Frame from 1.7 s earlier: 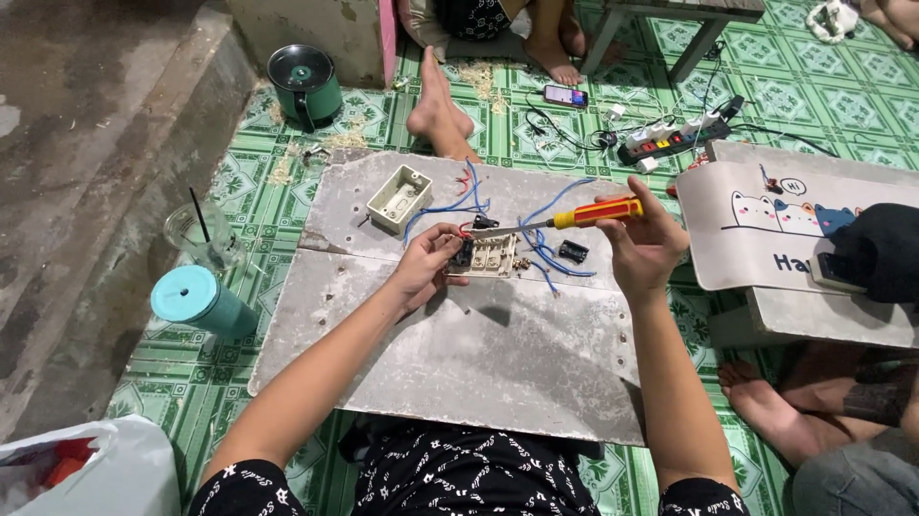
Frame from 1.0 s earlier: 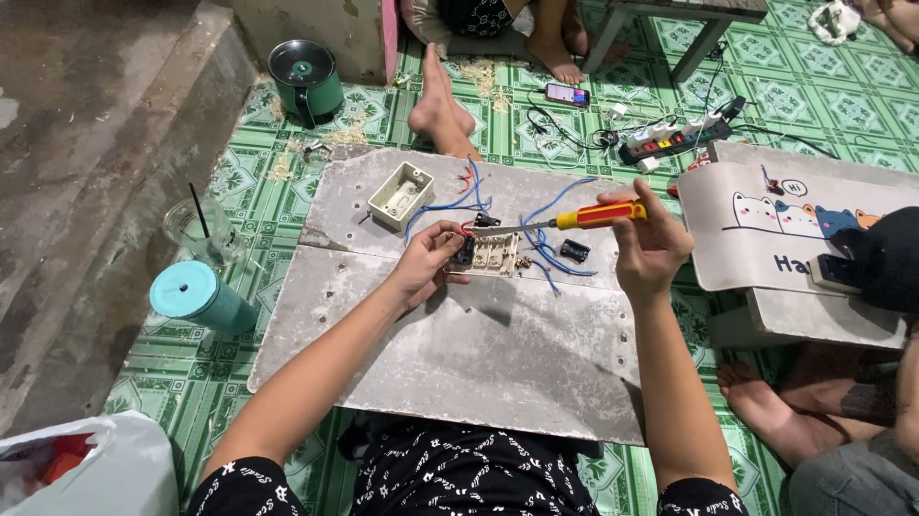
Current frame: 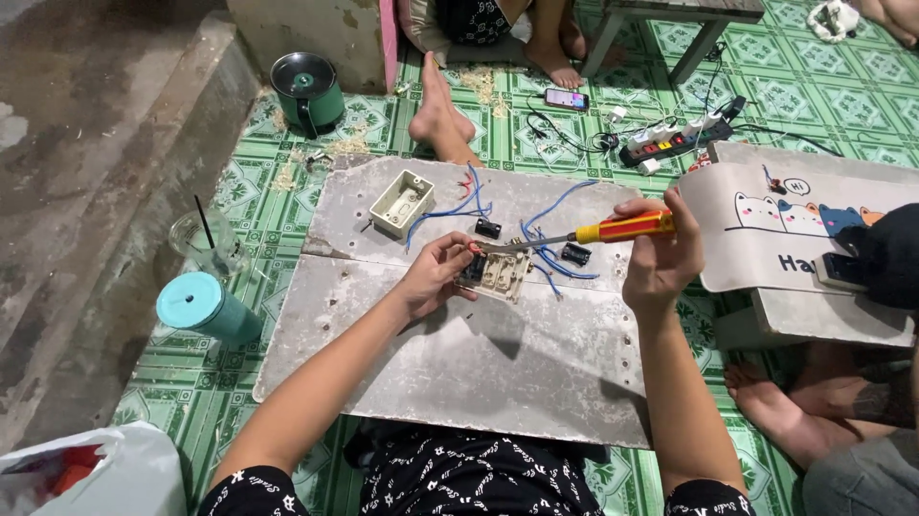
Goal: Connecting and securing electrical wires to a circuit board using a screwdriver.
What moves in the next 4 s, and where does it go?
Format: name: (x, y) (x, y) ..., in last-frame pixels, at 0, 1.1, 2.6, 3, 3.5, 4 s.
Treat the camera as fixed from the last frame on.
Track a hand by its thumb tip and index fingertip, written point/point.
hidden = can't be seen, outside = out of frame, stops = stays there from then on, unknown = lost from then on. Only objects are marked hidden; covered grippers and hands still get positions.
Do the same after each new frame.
red and yellow screwdriver: (580, 235) (570, 272) (569, 288) (562, 330) (562, 336) (564, 344)
cream socket panel with red wire: (494, 271) (494, 287) (486, 279) (490, 296) (494, 296) (499, 303)
left hand: (473, 251)/(473, 246) (477, 261)/(478, 256) (471, 254)/(471, 248) (481, 269)/(482, 271) (487, 271)/(489, 271) (494, 278)/(496, 280)
right hand: (644, 233)/(670, 187) (622, 289)/(642, 264) (603, 316)/(602, 295) (580, 361)/(573, 324) (573, 367)/(568, 336) (573, 370)/(567, 342)

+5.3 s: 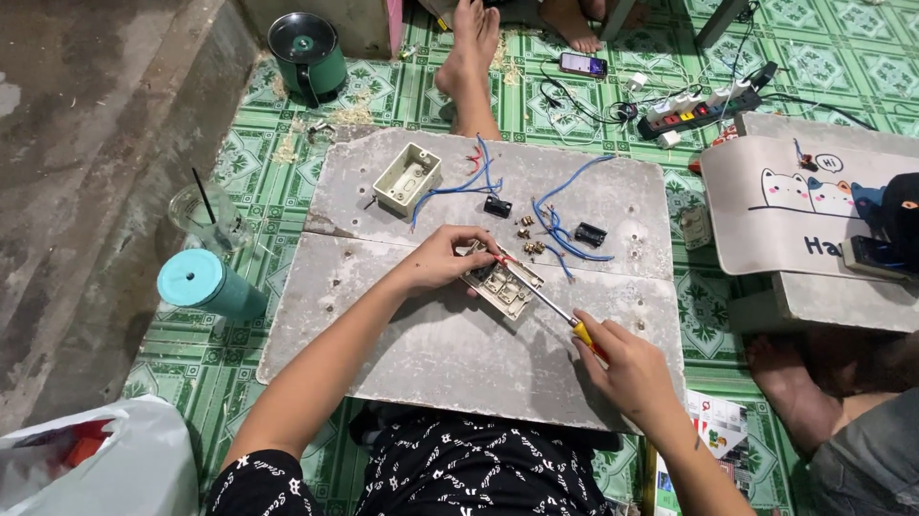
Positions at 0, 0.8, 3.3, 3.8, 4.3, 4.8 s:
red and yellow screwdriver: (573, 322) (579, 322) (612, 80) stops
cream socket panel with red wire: (503, 284) (510, 280) (519, 93) stops
low gray worktable: (481, 268) (481, 268) (481, 268) (481, 254) (485, 221) (489, 198)
left hand: (497, 257)/(497, 259) (493, 251)/(498, 241) (455, 433)/(450, 342) (468, 401)/(455, 317) (476, 360)/(461, 287) (491, 328)/(471, 261)
right hand: (577, 345)/(574, 310) (585, 346)/(576, 325) (813, 175)/(829, 143) (607, 113)/(617, 100) unknown

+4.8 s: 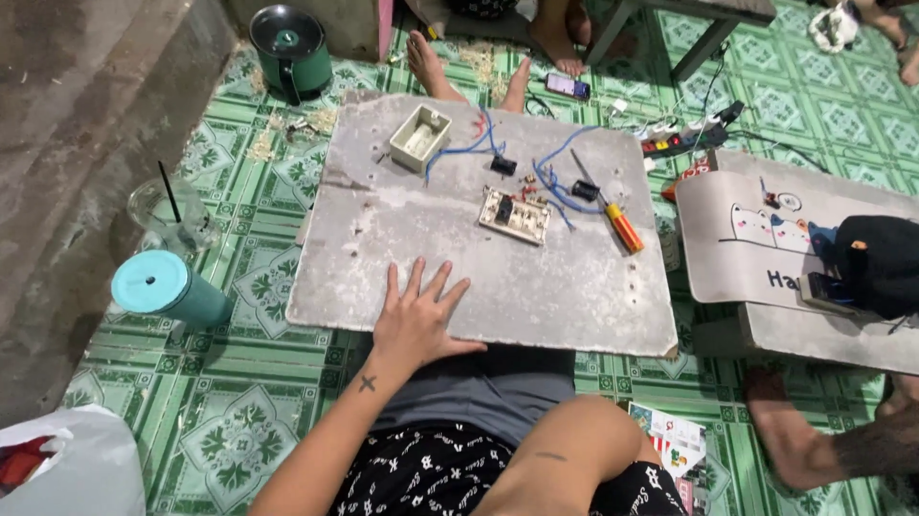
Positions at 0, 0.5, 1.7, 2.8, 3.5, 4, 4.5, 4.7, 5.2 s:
low gray worktable: (485, 215) (492, 190) (498, 122) (498, 117) (495, 122) (495, 118) (501, 114) (509, 120) (504, 115)
left hand: (486, 350)/(469, 281) (491, 318)/(477, 250) (486, 217)/(477, 161) (468, 217)/(488, 151) (448, 213)/(488, 139) (464, 195)/(488, 138) (469, 197)/(499, 142) (468, 200)/(501, 146) (464, 206)/(502, 152)
right hand: outside (643, 262)/(645, 257) (621, 198)/(624, 188) (608, 207)/(620, 187) (599, 231)/(607, 203) (591, 204)/(613, 177) (593, 201)/(617, 181) (594, 205)/(619, 183) (607, 240)/(620, 190)

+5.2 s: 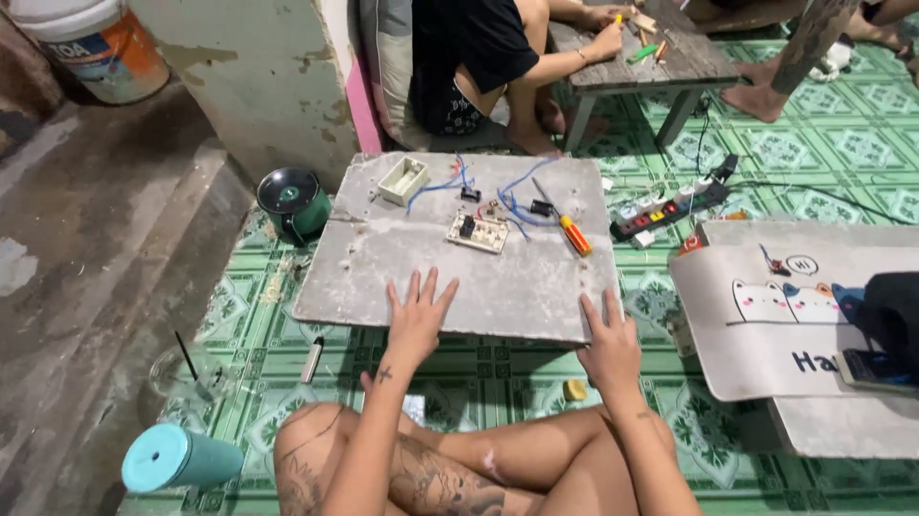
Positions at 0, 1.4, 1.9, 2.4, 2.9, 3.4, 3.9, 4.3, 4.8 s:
cream socket panel with red wire: (478, 231) (478, 231) (478, 231) (486, 293) (476, 295) (478, 288) (485, 270) (446, 246) (440, 249)
short blue wire: (523, 218) (523, 218) (523, 218) (523, 218) (523, 218) (523, 218) (524, 237) (526, 253) (527, 273)
low gray worktable: (464, 239) (466, 306) (473, 299) stops
left hand: (428, 340)/(455, 283) (421, 404)/(464, 361) (426, 387)/(436, 372) (345, 290)/(345, 270) (392, 279)/(399, 276) (415, 270)/(414, 267) (465, 244)/(466, 232) (415, 231)/(422, 224) (408, 233)/(419, 221)
right hand: (583, 350)/(582, 300) (614, 429)/(607, 376) (594, 382)/(599, 348) (476, 311)/(473, 281) (478, 307)/(469, 275) (483, 298)/(470, 270) (480, 270)/(483, 246) (505, 270)/(509, 235) (514, 265)/(517, 261)

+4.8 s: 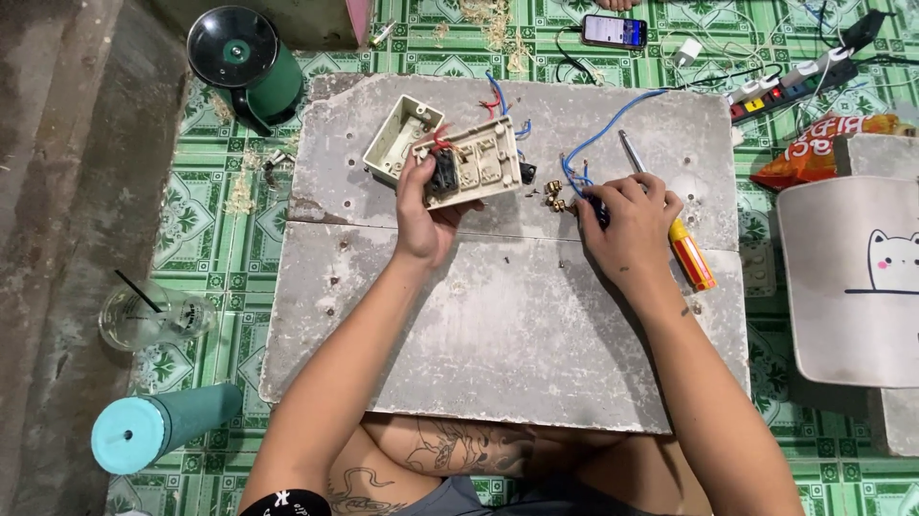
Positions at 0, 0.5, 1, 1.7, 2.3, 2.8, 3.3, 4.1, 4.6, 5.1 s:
cream socket panel with red wire: (468, 163) (490, 181) (514, 188) (546, 208) (547, 209) (548, 211) (543, 203) (522, 178) stops
short blue wire: (596, 209) (593, 206) (592, 195) (575, 216) (560, 226) (556, 229) (548, 218) (515, 174) (504, 165) (506, 165)
left hand: (427, 161)/(443, 136) (447, 170)/(463, 148) (488, 177)/(491, 150) (518, 214)/(530, 179) (520, 223)/(534, 181) (531, 230)/(535, 194) (537, 221)/(541, 214) (496, 184)/(503, 176) (490, 179)/(494, 172) (490, 182)/(494, 175)
right hand: (582, 202)/(586, 195) (598, 192)/(588, 182) (582, 205)/(597, 201) (569, 219)/(617, 184) (563, 225)/(584, 192) (561, 227)/(566, 197) (559, 223)/(572, 194) (533, 250)/(527, 238) (502, 262)/(501, 255) (510, 259)/(511, 254)

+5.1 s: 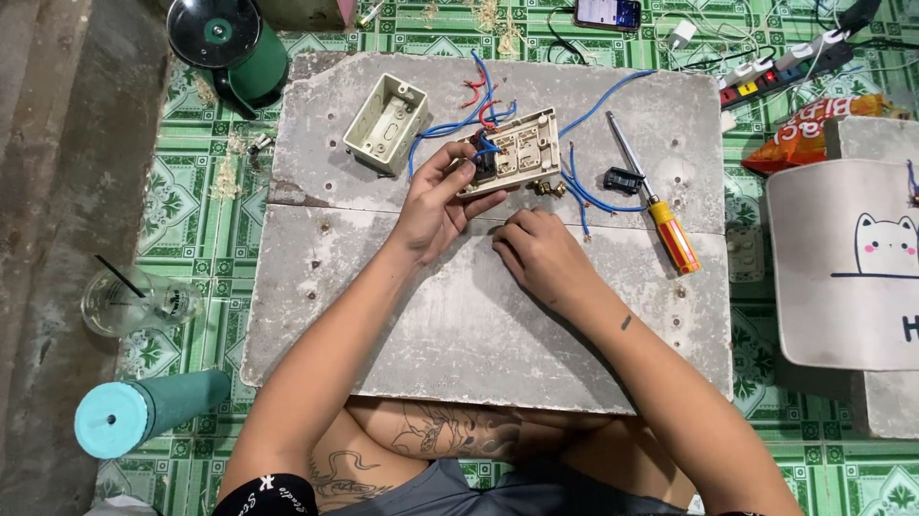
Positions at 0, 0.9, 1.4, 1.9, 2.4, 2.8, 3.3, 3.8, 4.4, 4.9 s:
cream socket panel with red wire: (508, 153) (515, 161) (515, 163) (525, 175) (535, 185) (537, 190) (540, 192) (539, 189) (542, 181) (545, 182)
short blue wire: (490, 146) (485, 149) (494, 154) (506, 169) (524, 186) (535, 198) (538, 199) (533, 193) stops
small metal screw: hidden (507, 240) (518, 245) (545, 218) (544, 213) (533, 209) (528, 211) hidden hidden hidden
left hand: (473, 163)/(477, 156) (482, 167)/(485, 161) (486, 168)/(487, 166) (495, 179)/(498, 179) (513, 193)/(515, 190) (523, 200)/(524, 195) (529, 206)/(527, 198) (522, 204)/(521, 196) (516, 197)/(515, 192) (516, 199)/(516, 195)
right hand: (496, 243)/(498, 238) (507, 240)/(508, 238) (516, 243)/(516, 245) (549, 212)/(544, 222) (550, 207)/(551, 217) (540, 208)/(571, 228) (539, 211)/(566, 234) (533, 217)/(562, 244) (530, 215)/(554, 250) (530, 215)/(554, 252)

